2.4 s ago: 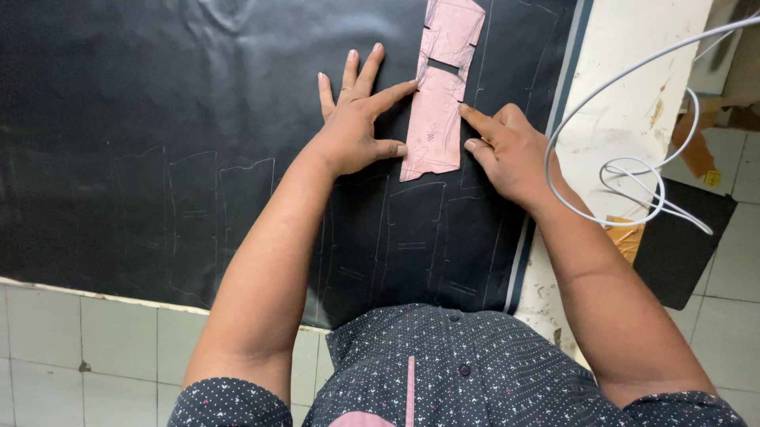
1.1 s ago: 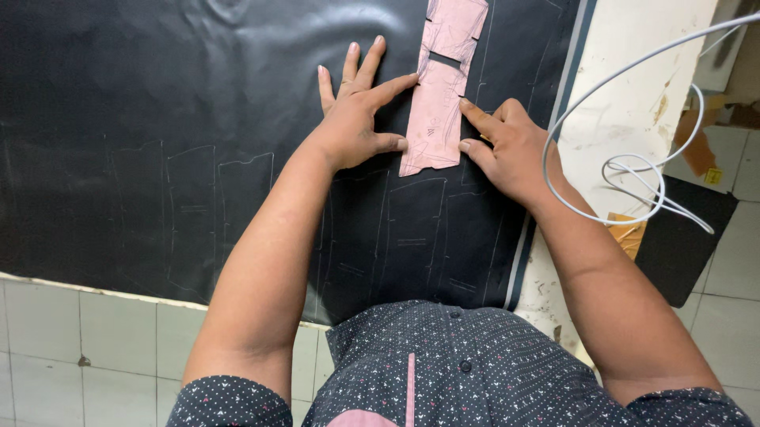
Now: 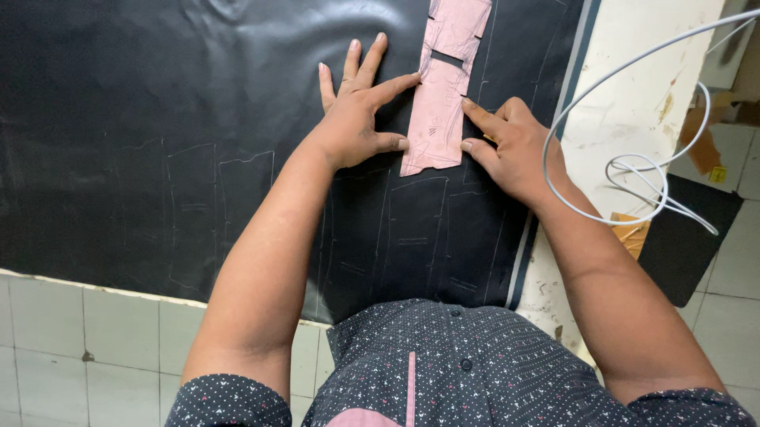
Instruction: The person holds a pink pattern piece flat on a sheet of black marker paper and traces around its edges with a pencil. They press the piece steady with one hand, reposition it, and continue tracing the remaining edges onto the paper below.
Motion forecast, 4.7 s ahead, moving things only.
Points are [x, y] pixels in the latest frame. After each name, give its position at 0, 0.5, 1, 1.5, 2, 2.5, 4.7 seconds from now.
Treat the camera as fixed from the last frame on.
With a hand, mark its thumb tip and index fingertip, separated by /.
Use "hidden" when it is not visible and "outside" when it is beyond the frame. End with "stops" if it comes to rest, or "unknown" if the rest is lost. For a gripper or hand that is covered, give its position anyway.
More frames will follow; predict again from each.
pink paper pattern piece: [444, 77] [445, 77] [444, 77] [442, 77] [434, 79] [418, 82] [426, 71]
thin yellow-brown pencil: [493, 139] [493, 138] [493, 136] [487, 131] [395, 141] [393, 97] outside
left hand: [405, 155]/[417, 81] [405, 156]/[417, 82] [404, 154]/[417, 81] [433, 148]/[440, 137] [471, 181]/[475, 158] [453, 175]/[444, 150] [423, 123]/[433, 81]
right hand: [466, 146]/[466, 103] [467, 146]/[467, 104] [466, 146]/[465, 104] [467, 141]/[462, 108] [381, 157]/[386, 151] [383, 110]/[393, 108] outside

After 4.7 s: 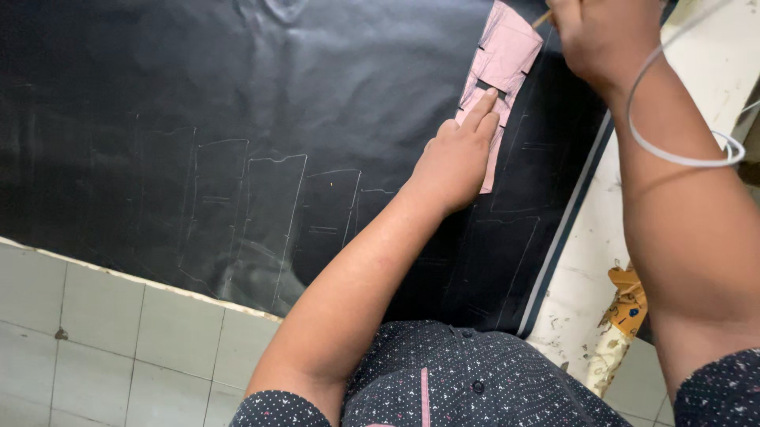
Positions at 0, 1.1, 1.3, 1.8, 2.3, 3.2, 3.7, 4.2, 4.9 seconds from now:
pink paper pattern piece: [487, 102] [495, 110] [496, 113] [498, 115] [498, 117] [497, 117] [496, 115] [493, 112] [503, 129]
thin yellow-brown pencil: [545, 18] [538, 124] [535, 133] [527, 192] [496, 203] [531, 151] [518, 95] [512, 95] hidden
left hand: [475, 153]/[491, 112] [476, 157]/[501, 116] [478, 156]/[495, 130] [475, 158]/[494, 135] [466, 158]/[493, 131] [478, 167]/[496, 145] [479, 175]/[495, 144] [482, 173]/[495, 140] [474, 181]/[490, 152]
right hand: outside/[559, 15] [534, 125]/[536, 122] [525, 136]/[527, 132] [523, 194]/[525, 190] [485, 207]/[488, 201] [529, 145]/[527, 148] [518, 91]/[514, 91] [510, 95]/[510, 93] [490, 249]/[496, 225]

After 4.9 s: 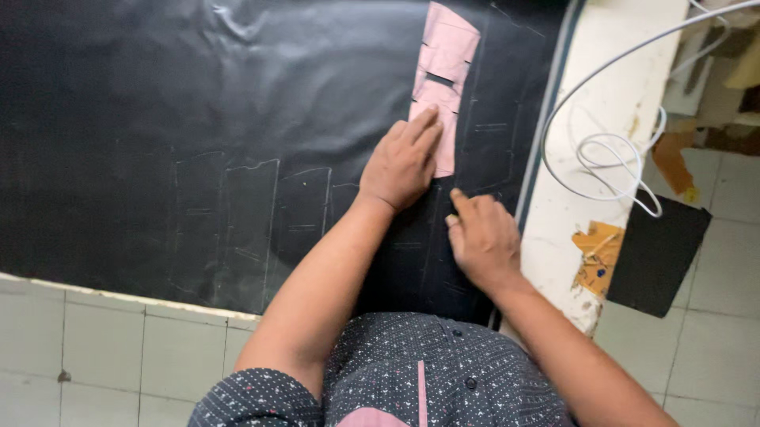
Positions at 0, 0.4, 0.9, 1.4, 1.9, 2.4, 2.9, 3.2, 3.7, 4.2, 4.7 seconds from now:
pink paper pattern piece: [438, 94] [417, 112] [291, 152] [291, 152] [291, 152] [291, 152] [320, 205] [320, 202] [282, 218] [275, 212] [276, 199]
thin yellow-brown pencil: hidden hidden hidden [417, 255] [401, 289] [383, 326] hidden hidden hidden hidden hidden
large black marker sheet: [242, 128] [224, 135] [150, 142] [100, 163] [40, 223] [20, 241] outside stops
left hand: [431, 156]/[440, 125] [416, 162]/[429, 138] [133, 187]/[97, 147] [97, 213]/[56, 169] [72, 267]/[32, 223] [81, 285]/[45, 242] [164, 298]/[145, 249] [220, 292]/[209, 239] [218, 286]/[214, 238] [238, 292]/[243, 218] [236, 279]/[245, 202]
right hand: [452, 217]/[455, 193] [441, 237]/[442, 219] [412, 235]/[424, 218] [409, 259]/[429, 241] [379, 305]/[400, 283] [376, 324]/[394, 303] [318, 255]/[391, 214] [335, 235]/[363, 231] [316, 275]/[320, 245] [293, 273]/[300, 239] [306, 263]/[303, 231]

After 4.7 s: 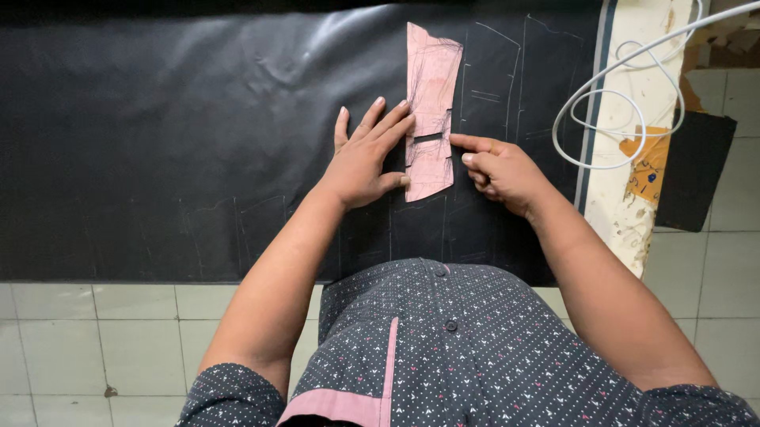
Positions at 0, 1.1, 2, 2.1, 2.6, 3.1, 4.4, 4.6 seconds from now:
thin yellow-brown pencil: hidden [484, 152] [481, 152] [481, 153] [480, 152] [479, 152] [408, 136] [401, 156]
left hand: [405, 187]/[411, 117] [399, 189]/[407, 118] [398, 190]/[404, 119] [398, 190]/[404, 119] [395, 187]/[403, 118] [396, 188]/[401, 118] [452, 190]/[444, 165] [464, 200]/[470, 177]

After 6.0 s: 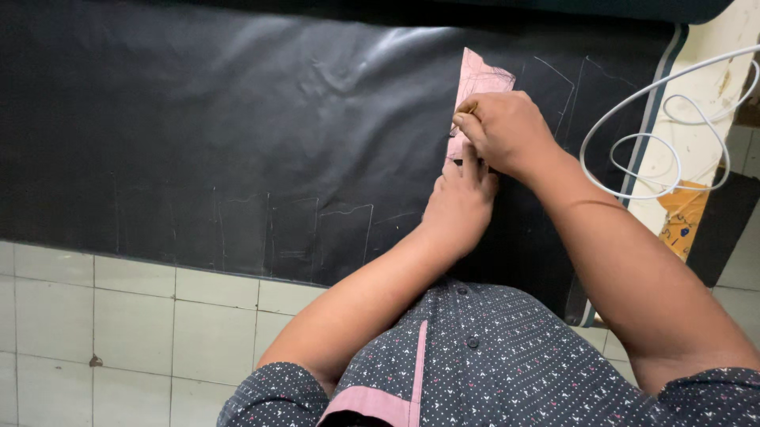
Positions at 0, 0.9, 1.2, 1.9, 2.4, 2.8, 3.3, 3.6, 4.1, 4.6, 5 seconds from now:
thin yellow-brown pencil: [467, 113] [500, 46] [536, 60] [514, 135] [514, 152] [508, 191] [508, 224] [472, 229] [458, 210] [479, 175] [490, 171]
left hand: [486, 192]/[483, 177] [478, 185]/[480, 161] [478, 182]/[480, 158] [467, 189]/[478, 150] [461, 186]/[475, 151] [457, 188]/[475, 153] [454, 203]/[474, 149] [452, 200]/[466, 153] [455, 164]/[472, 153] [459, 164]/[466, 154] [450, 188]/[475, 133]
right hand: [456, 117]/[458, 119] [501, 38]/[503, 39] [529, 57]/[532, 66] [513, 133]/[514, 133] [517, 154]/[512, 152] [507, 192]/[501, 188] [502, 229]/[502, 222] [470, 239]/[470, 231] [450, 218]/[454, 211] [471, 184]/[473, 179] [481, 172]/[479, 169]

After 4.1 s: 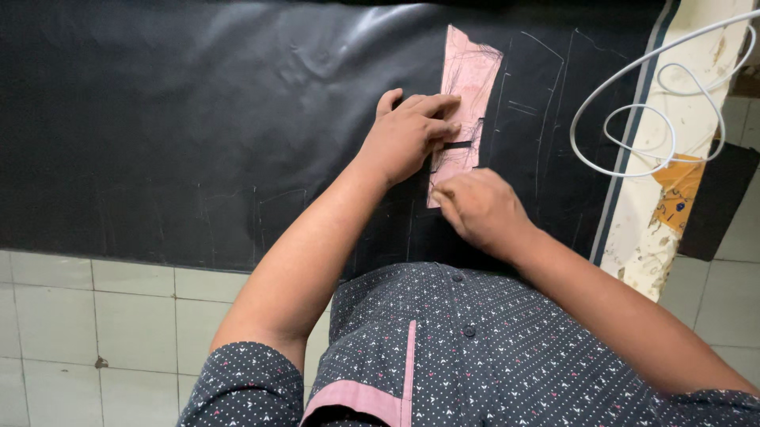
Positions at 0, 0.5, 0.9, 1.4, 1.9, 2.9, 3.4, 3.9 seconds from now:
pink paper pattern piece: [461, 120] [464, 121] [461, 124] [462, 123] [462, 118] [438, 160] [434, 171] [420, 104]
thin yellow-brown pencil: [444, 191] [464, 154] [476, 150] [476, 150] [506, 144] hidden hidden hidden
left hand: [440, 144]/[457, 132] [444, 144]/[451, 133] [436, 169]/[458, 111] [437, 168]/[458, 111] [437, 163]/[453, 109] [348, 191]/[326, 152] [348, 198]/[325, 159] [377, 172]/[372, 122]
right hand: [436, 200]/[440, 193] [456, 163]/[458, 158] [466, 151]/[465, 148] [470, 153]/[470, 148] [499, 143]/[492, 139] [462, 173]/[458, 176] [482, 136]/[466, 136] [455, 128]/[455, 116]

